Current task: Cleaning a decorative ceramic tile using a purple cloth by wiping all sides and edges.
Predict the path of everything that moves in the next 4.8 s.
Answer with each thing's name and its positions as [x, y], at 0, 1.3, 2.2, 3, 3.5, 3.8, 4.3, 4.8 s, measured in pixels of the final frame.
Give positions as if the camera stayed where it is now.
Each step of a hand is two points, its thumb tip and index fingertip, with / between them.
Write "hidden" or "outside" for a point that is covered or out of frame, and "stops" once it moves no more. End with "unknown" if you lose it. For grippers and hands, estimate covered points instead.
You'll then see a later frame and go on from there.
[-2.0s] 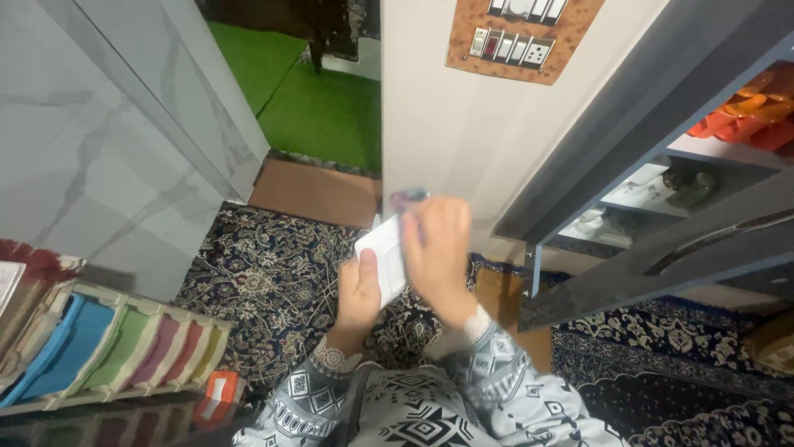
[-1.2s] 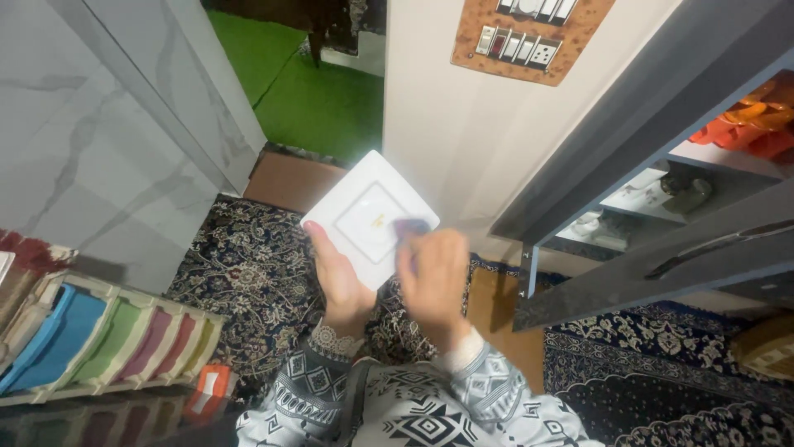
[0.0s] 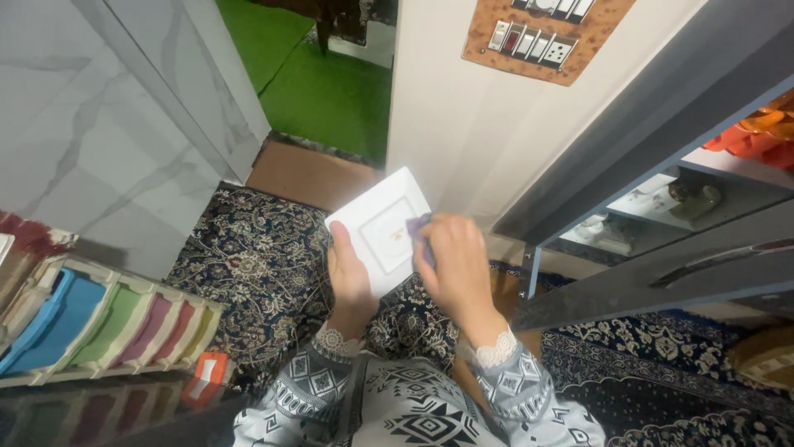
white square ceramic dish: [382, 231] [390, 227] [394, 233] [373, 221] [380, 219] [387, 218] [379, 211] [380, 223]
purple patterned cloth: [419, 231] [390, 252] [414, 210] [430, 238] [404, 260] [401, 249] [398, 235] [393, 228]
left hand: [332, 227]/[371, 211] [343, 234]/[378, 226] [349, 230]/[386, 237] [319, 219]/[355, 198] [314, 222]/[352, 194] [332, 220]/[374, 212] [319, 204]/[364, 193] [331, 218]/[366, 206]
right hand: [418, 244]/[426, 233] [381, 253]/[385, 244] [392, 244]/[382, 226] [422, 222]/[427, 218] [397, 262]/[398, 255] [373, 272]/[379, 241] [360, 265]/[353, 244] [359, 243]/[357, 225]

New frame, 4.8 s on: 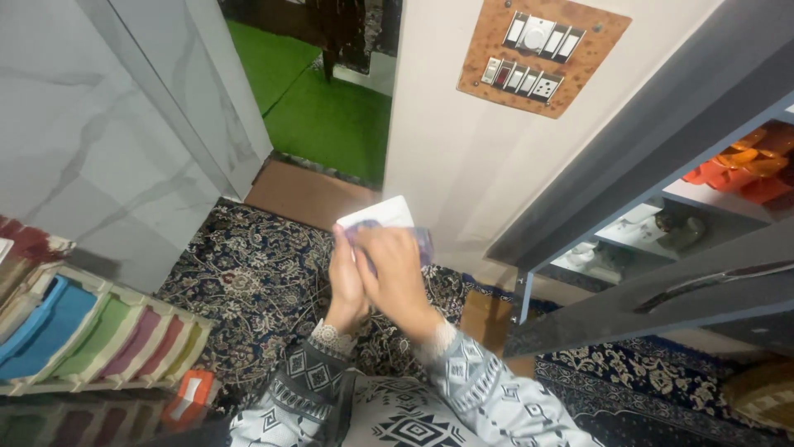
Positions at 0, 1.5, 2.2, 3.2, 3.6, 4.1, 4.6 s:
white square ceramic dish: [378, 236] [328, 217] [376, 233] [368, 262] [379, 261] [371, 244] [354, 255]
purple patterned cloth: [391, 240] [371, 255] [403, 291] [375, 244] [344, 267] [346, 251] [363, 229]
left hand: [331, 229]/[365, 219] [274, 256]/[293, 227] [309, 238]/[342, 213] [323, 241]/[370, 219] [312, 270]/[350, 215] [316, 229]/[367, 207] [302, 229]/[350, 207]
right hand: [357, 253]/[356, 236] [358, 259]/[379, 239] [398, 266]/[402, 239] [350, 269]/[350, 228] [328, 297]/[323, 252] [339, 268]/[335, 227] [356, 249]/[361, 213]

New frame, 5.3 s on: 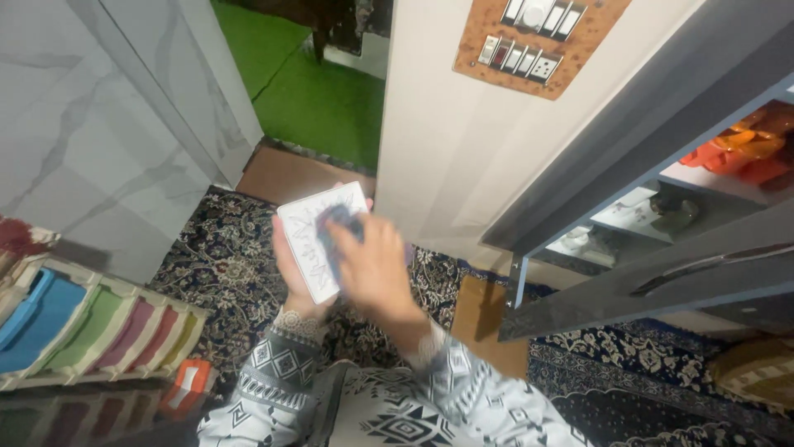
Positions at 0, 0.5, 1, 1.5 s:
white square ceramic dish: [328, 240] [342, 244] [343, 238] [347, 253]
purple patterned cloth: [339, 233] [343, 234] [319, 260] [323, 262]
left hand: [274, 212]/[338, 186] [288, 213]/[354, 191] [283, 215]/[346, 195] [297, 241]/[339, 220]
right hand: [348, 251]/[337, 218] [340, 253]/[332, 220] [327, 275]/[322, 242] [322, 282]/[318, 251]

